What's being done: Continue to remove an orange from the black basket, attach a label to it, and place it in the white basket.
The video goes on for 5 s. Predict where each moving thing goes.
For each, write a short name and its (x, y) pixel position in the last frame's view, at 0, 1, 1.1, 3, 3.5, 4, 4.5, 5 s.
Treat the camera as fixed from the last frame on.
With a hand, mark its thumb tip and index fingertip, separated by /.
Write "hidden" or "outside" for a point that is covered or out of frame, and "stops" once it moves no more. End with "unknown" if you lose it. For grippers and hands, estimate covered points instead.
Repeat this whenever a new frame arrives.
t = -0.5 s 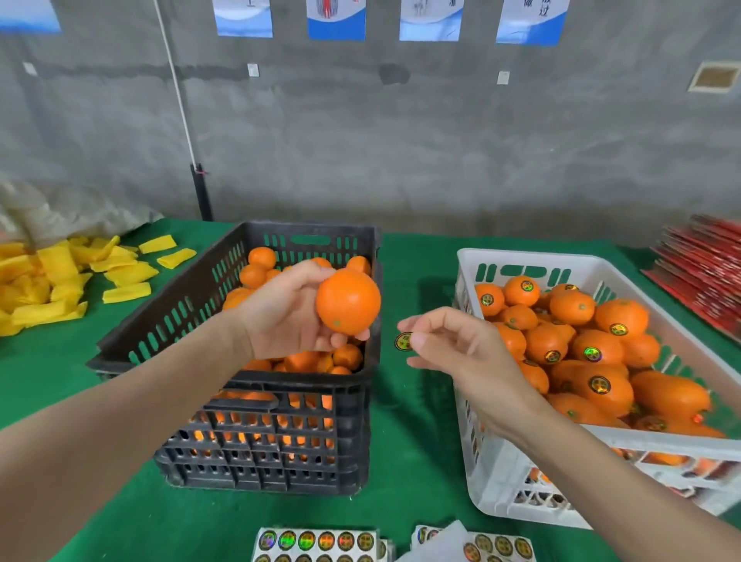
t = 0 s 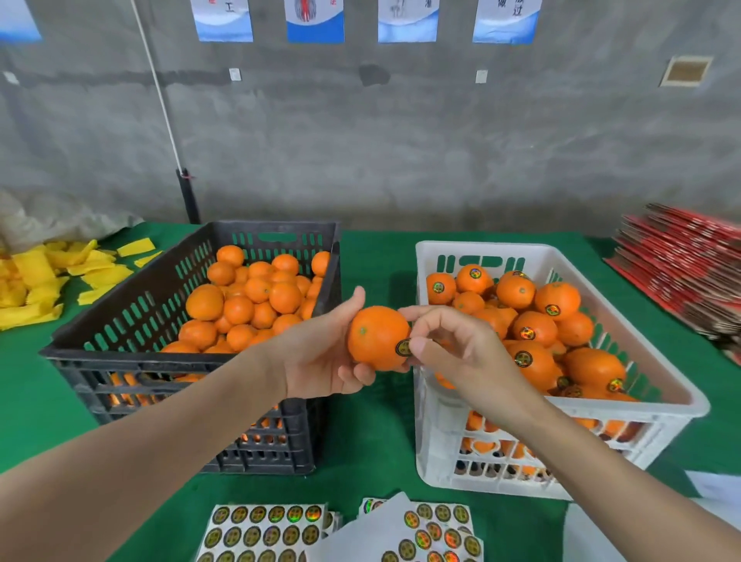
orange: (379, 338) (424, 357) (424, 358) (581, 330) stops
orange: hidden hidden hidden hidden hidden (330, 361) (389, 489) (390, 469)
round holographic sticker: (404, 348) (475, 366) (479, 368) (595, 321) stops
partly used sticker sheet: (388, 540) (388, 540) (388, 540) (388, 540) (388, 540) outside outside outside
left hand: (371, 289)/(410, 336) (465, 320)/(466, 386) (468, 324)/(465, 390) unknown
right hand: (406, 340)/(409, 348) (463, 356)/(468, 352) (465, 360)/(470, 330) (292, 343)/(275, 331) (297, 344)/(284, 336) (400, 495)/(407, 484) (408, 461)/(409, 487) (414, 503)/(412, 496)

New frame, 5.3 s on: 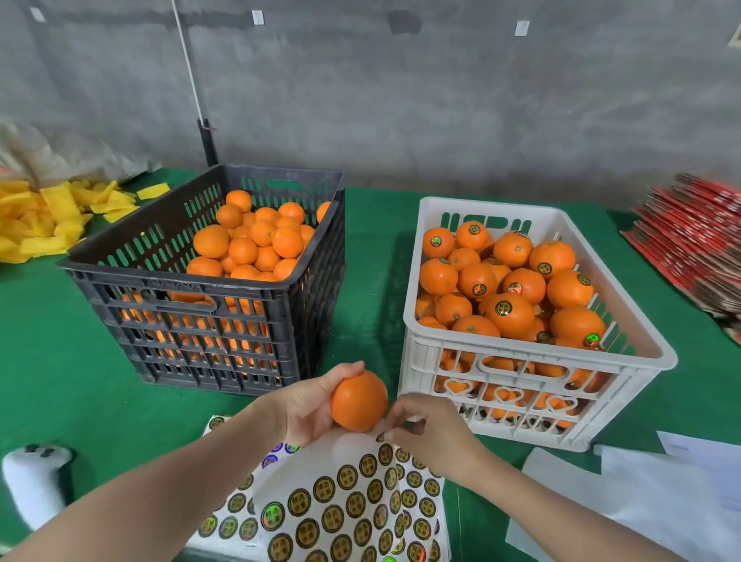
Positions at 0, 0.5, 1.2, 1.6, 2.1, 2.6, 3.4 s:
orange: (359, 401) (362, 385) (365, 338) (373, 329) (385, 324) (403, 328) (481, 246)
round holographic sticker: (383, 437) (408, 374) (403, 333) (394, 336) (401, 330) (410, 333) (485, 238)
partly used sticker sheet: (324, 498) (347, 485) stops
left hand: (367, 365)/(377, 412) (363, 402)/(382, 372) (362, 373)/(385, 308) (371, 351)/(389, 300) (388, 346)/(396, 296) (398, 347)/(420, 318) (447, 270)/(462, 272)
right hand: (385, 431)/(384, 433) (409, 372)/(412, 373) (404, 332)/(407, 331) (394, 330)/(398, 329) (398, 322)/(404, 322) (396, 335)/(408, 291) (473, 256)/(492, 224)

